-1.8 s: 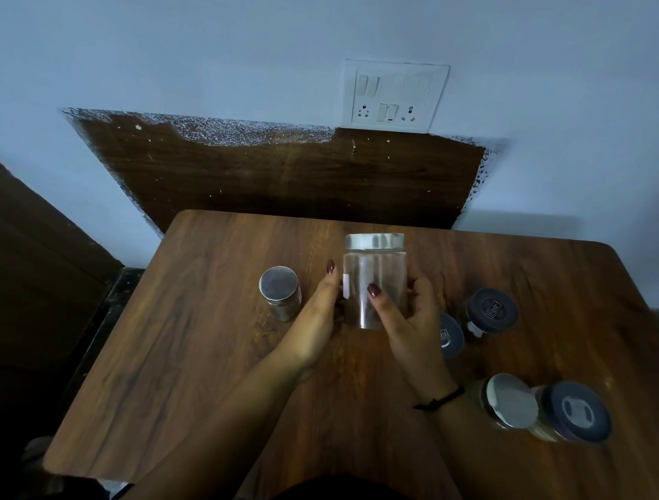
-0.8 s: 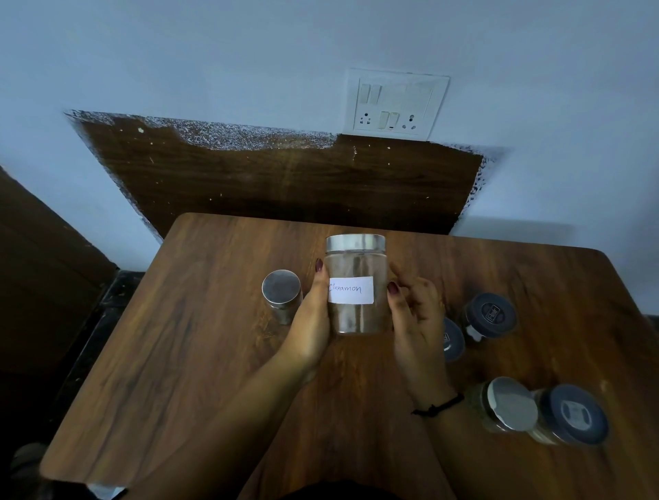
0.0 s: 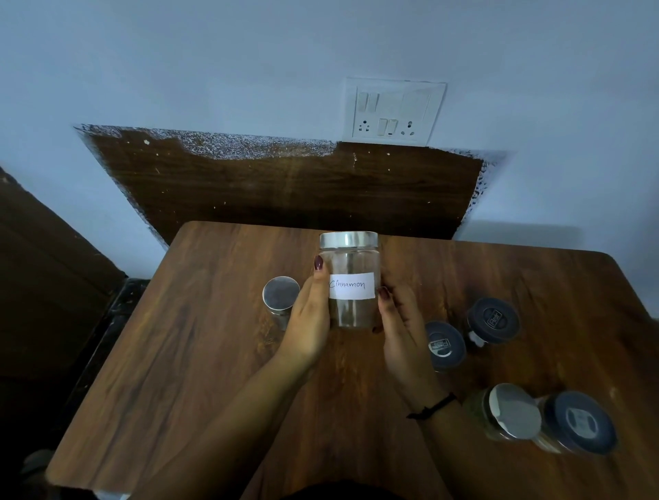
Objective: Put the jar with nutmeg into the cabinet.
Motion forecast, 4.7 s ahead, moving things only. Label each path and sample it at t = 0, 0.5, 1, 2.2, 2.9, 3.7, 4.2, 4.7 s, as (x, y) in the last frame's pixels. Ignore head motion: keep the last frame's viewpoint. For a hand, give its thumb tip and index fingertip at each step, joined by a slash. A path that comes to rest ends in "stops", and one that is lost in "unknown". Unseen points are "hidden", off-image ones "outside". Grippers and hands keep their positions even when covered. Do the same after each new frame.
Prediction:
steel-lidded jar labeled Cinnamon: (350, 279) (359, 250) (377, 154) outside outside outside outside outside
left hand: (323, 261)/(347, 264) (328, 247)/(352, 253) (347, 129)/(355, 132) outside outside outside outside outside
right hand: (382, 291)/(370, 272) (360, 285)/(374, 243) (372, 197)/(403, 138) outside outside outside outside outside

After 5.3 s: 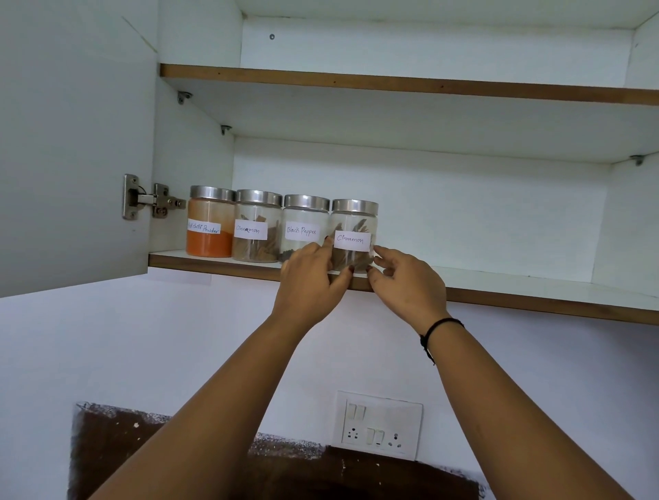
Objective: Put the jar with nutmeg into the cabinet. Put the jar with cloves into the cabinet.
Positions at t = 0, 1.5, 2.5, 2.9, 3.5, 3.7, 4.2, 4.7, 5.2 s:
left hand: (347, 264)/(336, 242) (246, 478)/(256, 487) outside outside outside outside outside outside outside
right hand: (370, 264)/(370, 243) (278, 490)/outside outside outside outside outside outside outside outside

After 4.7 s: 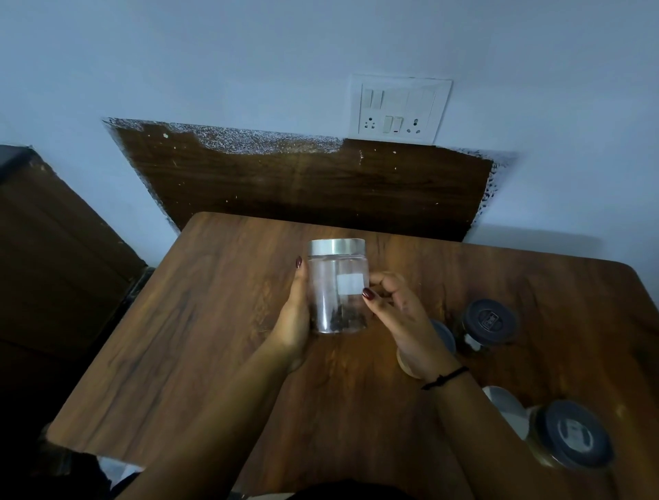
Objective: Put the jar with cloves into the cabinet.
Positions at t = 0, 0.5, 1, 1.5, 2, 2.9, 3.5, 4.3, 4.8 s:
steel-lidded jar of cloves: (339, 286) (370, 291) (366, 293) (364, 296) (379, 293) (383, 275) (397, 198) outside hidden
left hand: (304, 265)/(341, 267) (347, 268)/(369, 278) (330, 273)/(356, 274) (322, 266)/(364, 273) (351, 266)/(379, 272) (346, 245)/(384, 253) (349, 164)/(397, 182) (442, 29)/outside outside
right hand: (363, 291)/(357, 277) (357, 295)/(379, 257) (381, 292)/(387, 264) (396, 287)/(388, 263) (362, 306)/(394, 261) (392, 281)/(398, 257) (392, 244)/(407, 201) (455, 51)/outside outside

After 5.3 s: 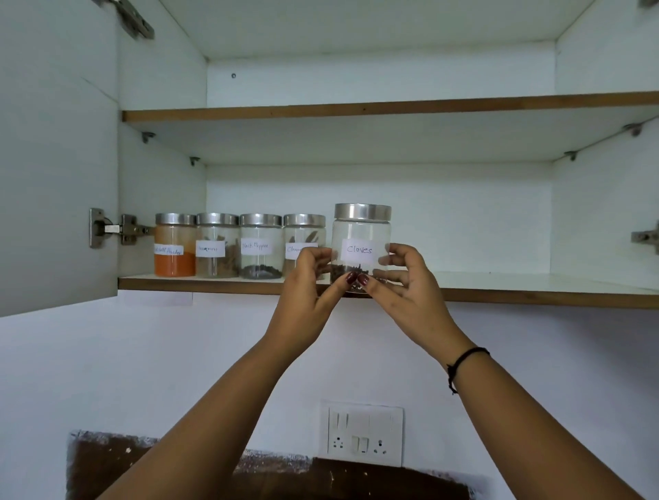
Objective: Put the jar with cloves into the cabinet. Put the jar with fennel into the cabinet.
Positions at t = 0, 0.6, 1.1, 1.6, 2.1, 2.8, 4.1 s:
steel-lidded jar of cloves: (360, 248) (353, 247) (353, 247) (350, 247) (349, 247) (347, 248) hidden
left hand: (349, 275)/(330, 252) (340, 268)/(327, 249) (337, 265)/(327, 256) (328, 260)/(324, 265) (327, 261)/(323, 271) (328, 262)/(324, 241) (324, 475)/outside
right hand: (361, 278)/(383, 245) (353, 267)/(370, 246) (356, 266)/(379, 249) (357, 262)/(376, 261) (361, 259)/(372, 259) (370, 264)/(375, 272) (384, 498)/outside

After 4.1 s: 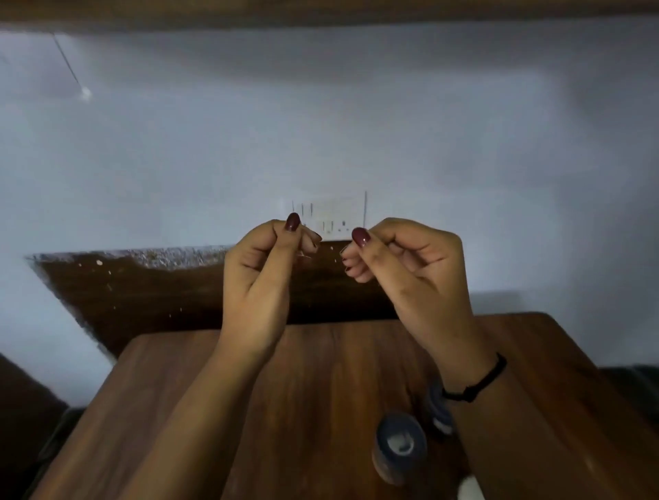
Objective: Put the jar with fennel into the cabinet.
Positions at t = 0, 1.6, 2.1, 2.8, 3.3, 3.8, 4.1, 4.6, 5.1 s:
steel-lidded jar of green fennel: (471, 490) (471, 490) (471, 490) (558, 494) (528, 468) (452, 439) (400, 389) (369, 384) (390, 388)
left hand: (291, 227)/(314, 250) (393, 388)/(403, 417) (495, 491)/(474, 453) outside/(465, 450) (431, 416)/(413, 373) (340, 328)/(365, 343) (335, 349)/(374, 348) (311, 344)/(355, 337) (329, 343)/(367, 341)
right hand: (360, 231)/(344, 245) (421, 423)/(409, 435) (505, 470)/(501, 451) (513, 489)/(497, 464) (455, 463)/(441, 414) (405, 407)/(399, 381) (391, 380)/(371, 357) (394, 373)/(370, 334) (356, 389)/(383, 334)

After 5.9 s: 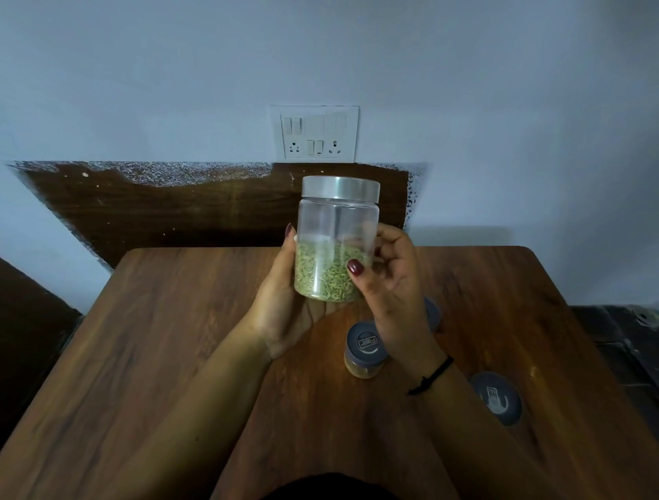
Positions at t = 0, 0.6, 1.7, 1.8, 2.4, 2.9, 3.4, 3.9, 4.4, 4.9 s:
steel-lidded jar of green fennel: (336, 239) (350, 229) (360, 235) (358, 228) (382, 113) outside outside outside outside outside
left hand: (296, 229)/(348, 239) (326, 228)/(335, 227) (335, 220)/(358, 223) (329, 211)/(350, 211) (342, 109)/(361, 116) (385, 7)/outside outside outside outside outside
right hand: (350, 256)/(362, 231) (336, 250)/(366, 215) (370, 238)/(363, 214) (369, 229)/(359, 204) (360, 182)/(386, 118) (402, 1)/outside outside outside outside outside

